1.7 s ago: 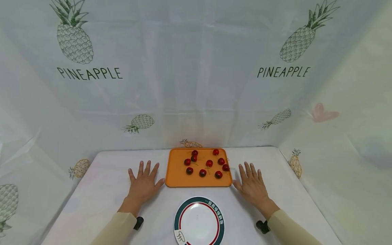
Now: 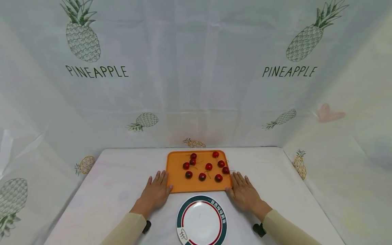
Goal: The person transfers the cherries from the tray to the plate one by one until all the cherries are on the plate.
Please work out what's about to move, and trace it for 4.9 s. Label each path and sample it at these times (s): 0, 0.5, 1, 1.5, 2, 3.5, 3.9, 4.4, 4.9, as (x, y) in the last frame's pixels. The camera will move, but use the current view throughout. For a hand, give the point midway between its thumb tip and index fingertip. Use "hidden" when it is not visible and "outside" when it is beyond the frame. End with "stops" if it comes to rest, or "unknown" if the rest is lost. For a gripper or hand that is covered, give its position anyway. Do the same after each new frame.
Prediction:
white plate with green rim: (202, 221) (202, 221) (202, 221) (202, 221) (202, 221) (193, 218) stops

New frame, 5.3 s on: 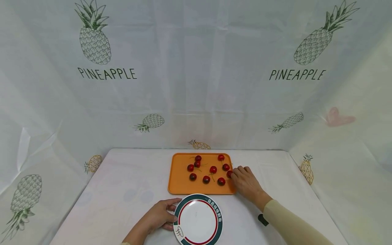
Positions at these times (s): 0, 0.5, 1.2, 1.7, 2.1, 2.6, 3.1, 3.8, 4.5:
red cherry: (221, 181) (211, 181) (191, 200) (186, 212) stops
right hand: (237, 181) (227, 185) (207, 205) (200, 215) (199, 216) (200, 214) (223, 184) (244, 177) (242, 177)

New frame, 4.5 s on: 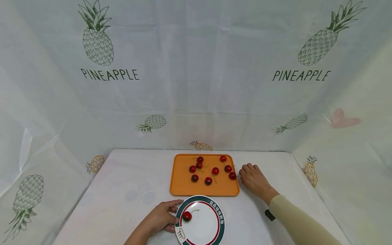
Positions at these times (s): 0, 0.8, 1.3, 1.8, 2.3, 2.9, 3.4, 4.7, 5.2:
red cherry: (232, 176) (232, 176) (232, 176) (232, 175) (226, 176) (211, 189) (197, 203) (189, 208) (189, 208)
right hand: (245, 179) (245, 179) (245, 179) (244, 180) (239, 182) (221, 196) (208, 209) (204, 204) (234, 172)

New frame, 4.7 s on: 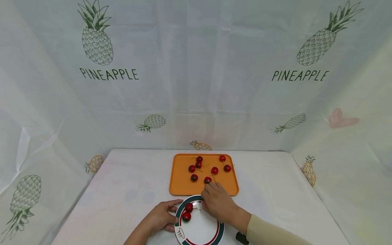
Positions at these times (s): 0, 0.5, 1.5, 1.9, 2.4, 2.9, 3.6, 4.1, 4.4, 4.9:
red cherry: (227, 168) (227, 168) (227, 168) (227, 168) (226, 167) (226, 165) (206, 186) (196, 199) stops
right hand: (204, 204) (233, 172) (238, 166) (237, 167) (237, 166) (239, 169) (218, 192) (207, 207) (205, 209) (206, 211)

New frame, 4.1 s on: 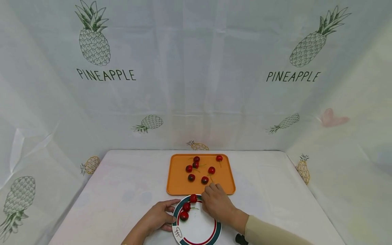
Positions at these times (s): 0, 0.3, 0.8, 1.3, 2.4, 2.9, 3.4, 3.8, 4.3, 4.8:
red cherry: (219, 158) (219, 158) (219, 158) (219, 158) (219, 158) (219, 158) (218, 158) (216, 160) (216, 162) (211, 170)
right hand: (204, 206) (203, 208) (203, 210) (202, 212) (228, 166) (226, 165) (226, 166) (227, 166) (227, 168) (224, 181)

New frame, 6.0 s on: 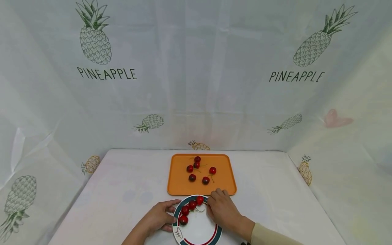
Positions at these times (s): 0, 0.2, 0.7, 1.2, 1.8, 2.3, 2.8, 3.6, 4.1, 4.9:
red cherry: (213, 170) (213, 170) (213, 170) (213, 170) (213, 170) (212, 170) (212, 170) (211, 176) (208, 197) (207, 204)
right hand: (209, 211) (208, 212) (209, 211) (218, 186) (217, 184) (220, 182) (222, 181) (220, 189) (217, 212) (215, 218)

